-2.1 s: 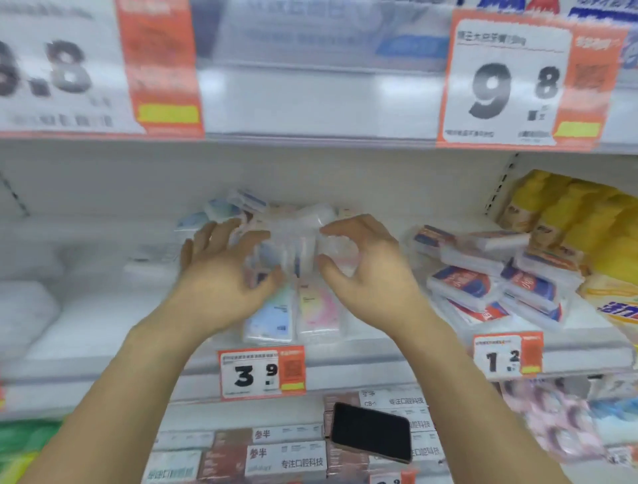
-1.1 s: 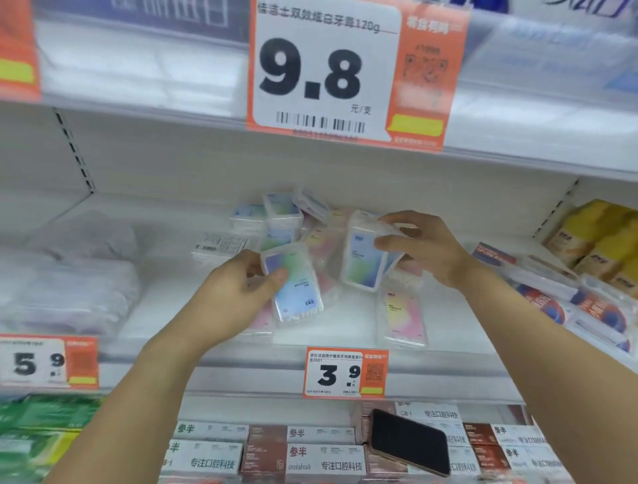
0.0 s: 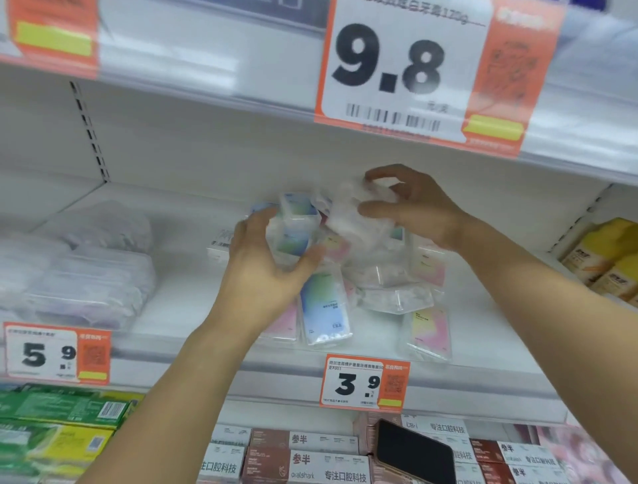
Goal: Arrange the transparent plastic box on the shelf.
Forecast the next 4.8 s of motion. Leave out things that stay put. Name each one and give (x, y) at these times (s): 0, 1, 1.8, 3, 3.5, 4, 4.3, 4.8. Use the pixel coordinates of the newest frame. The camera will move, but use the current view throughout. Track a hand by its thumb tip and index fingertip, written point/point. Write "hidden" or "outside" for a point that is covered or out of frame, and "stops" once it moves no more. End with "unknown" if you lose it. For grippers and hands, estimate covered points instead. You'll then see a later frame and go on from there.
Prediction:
blue-green label plastic box: (323, 304) (323, 304) (323, 304) (323, 304) (323, 304) (329, 307) (332, 308) (338, 310)
blue-green label plastic box: (399, 297) (399, 297) (399, 297) hidden (411, 303) (387, 308) stops
clear pack with lilac label: (359, 215) (259, 224) (169, 228) hidden (147, 238) stops
red and blue label floss box: hidden (359, 188) (321, 223) (564, 287) stops
left hand: (324, 248)/(280, 207) (287, 232)/(230, 192) (195, 240)/(160, 204) (444, 348)/(428, 317) (416, 316)/(410, 281) (396, 301)/(374, 255) (376, 325)/(346, 254) (350, 297)/(326, 249)
right hand: (358, 208)/(363, 176) (378, 178)/(364, 181) (337, 200)/(323, 201) (613, 299)/(607, 288) (441, 344)/(442, 291) (415, 328)/(435, 264) (381, 342)/(389, 266) (410, 296)/(424, 252)

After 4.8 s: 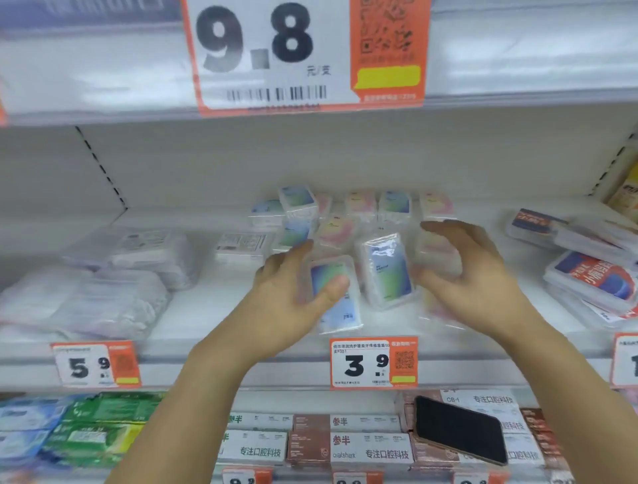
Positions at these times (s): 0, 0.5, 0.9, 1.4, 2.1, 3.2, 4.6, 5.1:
clear pack with lilac label: (112, 304) (112, 304) (112, 304) (112, 304) (140, 294) (166, 290) (159, 294) (152, 305)
clear pack with lilac label: (42, 297) (42, 297) (42, 297) (42, 297) (58, 298) (70, 302) (67, 302) (44, 314)
left hand: (340, 279)/(317, 236) (276, 246)/(257, 232) (301, 272)/(287, 245) (268, 260)/(253, 236) (70, 323)/(75, 282) (88, 325)/(53, 276) (33, 286)/(36, 265) (40, 306)/(58, 277)
right hand: (411, 270)/(421, 221) (388, 258)/(391, 240) (401, 211)/(415, 201) (363, 233)/(357, 208) (76, 357)/(90, 288) (127, 295)/(145, 269) (133, 291)/(149, 270) (129, 313)/(139, 282)

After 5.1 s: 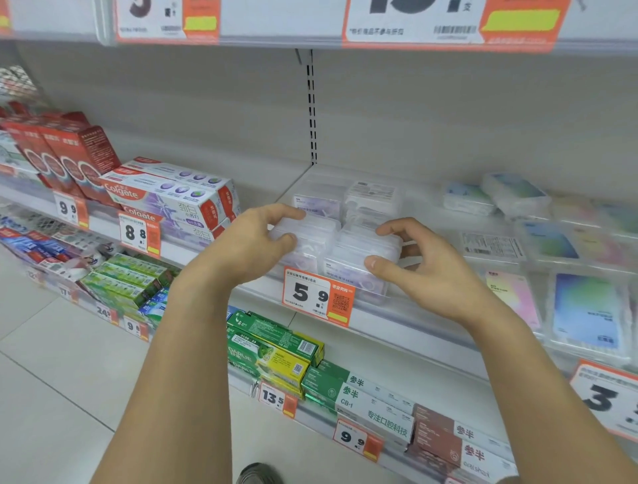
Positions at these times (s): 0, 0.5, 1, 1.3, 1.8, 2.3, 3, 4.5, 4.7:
clear pack with lilac label: (372, 202) (372, 202) (382, 195) (400, 172) (422, 174) (411, 198) (379, 213) stops
clear pack with lilac label: (318, 199) (318, 199) (318, 199) (320, 199) (323, 199) (326, 200) (334, 203) (326, 207) (326, 208)
left hand: (295, 232)/(306, 211) (298, 231)/(309, 213) (275, 169)/(282, 150) (385, 155)/(379, 125) (366, 132)/(366, 165) (343, 181)/(327, 175) (341, 187)/(318, 180) (334, 194)/(303, 199) (335, 176)/(298, 185)
right hand: (369, 260)/(376, 234) (374, 250)/(379, 218) (378, 197)/(411, 160) (433, 129)/(416, 152) (450, 150)/(442, 159) (421, 181)/(448, 170) (374, 209)/(399, 188) (375, 226)/(399, 203) (381, 212)/(421, 191)

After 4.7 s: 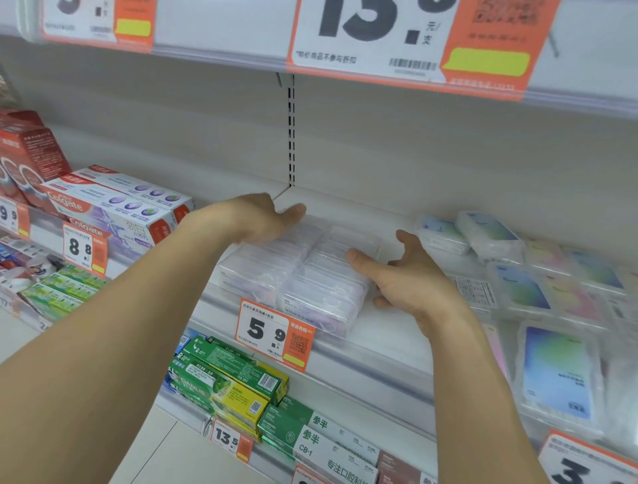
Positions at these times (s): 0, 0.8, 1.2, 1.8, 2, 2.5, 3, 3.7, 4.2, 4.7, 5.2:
blue-green label plastic box: (558, 376) (567, 374) (549, 337) (562, 350) (555, 325) (523, 345) (550, 354) (539, 368) (539, 366) (541, 372) (527, 384)
blue-green label plastic box: hidden outside outside outside outside outside outside outside outside outside (620, 415)
left hand: (304, 204)/(266, 208) (606, 424)/(558, 339) (568, 375)/(537, 302) (599, 405)/(569, 293) (581, 378)/(578, 296) (536, 392)/(553, 301) (569, 401)/(566, 306) (580, 383)/(549, 334) (591, 351)/(561, 344) (597, 353)/(575, 338) (561, 349)/(548, 356)
right hand: (349, 247)/(394, 226) outside (628, 425)/outside outside (609, 423)/outside outside outside outside outside outside outside/(612, 391)

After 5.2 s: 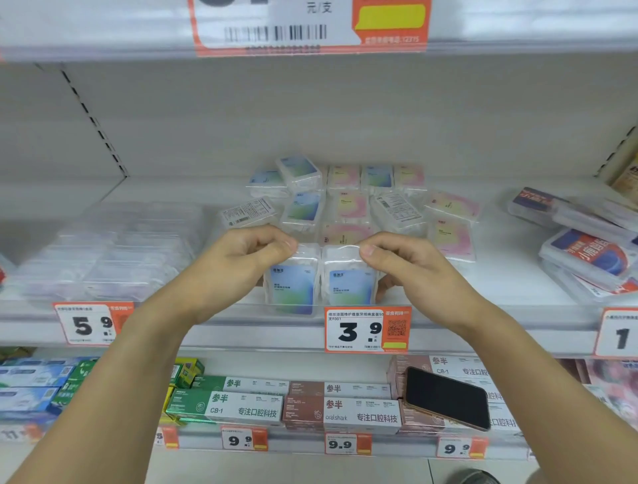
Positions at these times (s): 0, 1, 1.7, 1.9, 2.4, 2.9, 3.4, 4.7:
pink-yellow label plastic box: (452, 239) (449, 243) (454, 258) (460, 242) (466, 259) (485, 270) (463, 275) (463, 277)
pink-yellow label plastic box: (345, 236) (345, 236) (364, 235) (374, 242) (395, 260) (413, 270) (405, 275) (404, 276)
left hand: (298, 245)/(305, 254) (266, 211)/(293, 235) (368, 247)/(329, 239) (371, 243)/(339, 226) (437, 223)/(415, 233) (456, 232)/(401, 247) (447, 245)/(416, 255) (266, 178)/(264, 180)
right hand: (359, 248)/(350, 262) (453, 212)/(451, 212) (448, 259)/(462, 218) (455, 237)/(469, 211) (464, 230)/(459, 226) (488, 221)/(473, 254) (460, 235)/(468, 267) (494, 186)/(490, 183)

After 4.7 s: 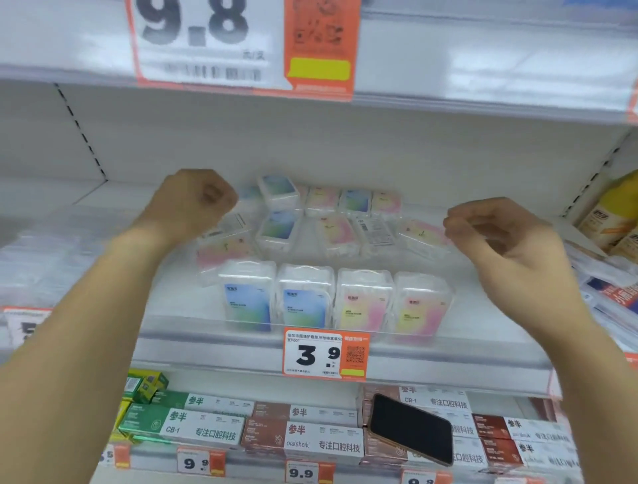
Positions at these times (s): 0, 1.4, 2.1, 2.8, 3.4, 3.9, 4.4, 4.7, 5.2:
pink-yellow label plastic box: (224, 254) (246, 264) (292, 230) (335, 230) (345, 236) (345, 236) hidden hidden hidden
blue-green label plastic box: (227, 226) (235, 234) (238, 240) (238, 233) (241, 216) (230, 219) (253, 246) (255, 251) (251, 254)
blue-green label plastic box: (279, 229) (279, 229) (279, 229) (279, 229) (290, 224) (281, 224) (288, 242) (290, 247) (294, 255)
left hand: (238, 195)/(237, 197) (238, 244)/(240, 211) (244, 231)/(240, 220) (241, 217)/(247, 196) (242, 220)/(251, 202) (235, 232)/(249, 187) (265, 221)/(272, 231) (267, 231)/(271, 242) (265, 246)/(270, 257)
right hand: (449, 221)/(446, 218) (255, 258)/(271, 244) (296, 221)/(295, 194) (334, 217)/(332, 201) (282, 242)/(296, 207) (285, 229)/(294, 200) (292, 217)/(301, 229) (295, 227)/(303, 239) (298, 246)/(306, 262)

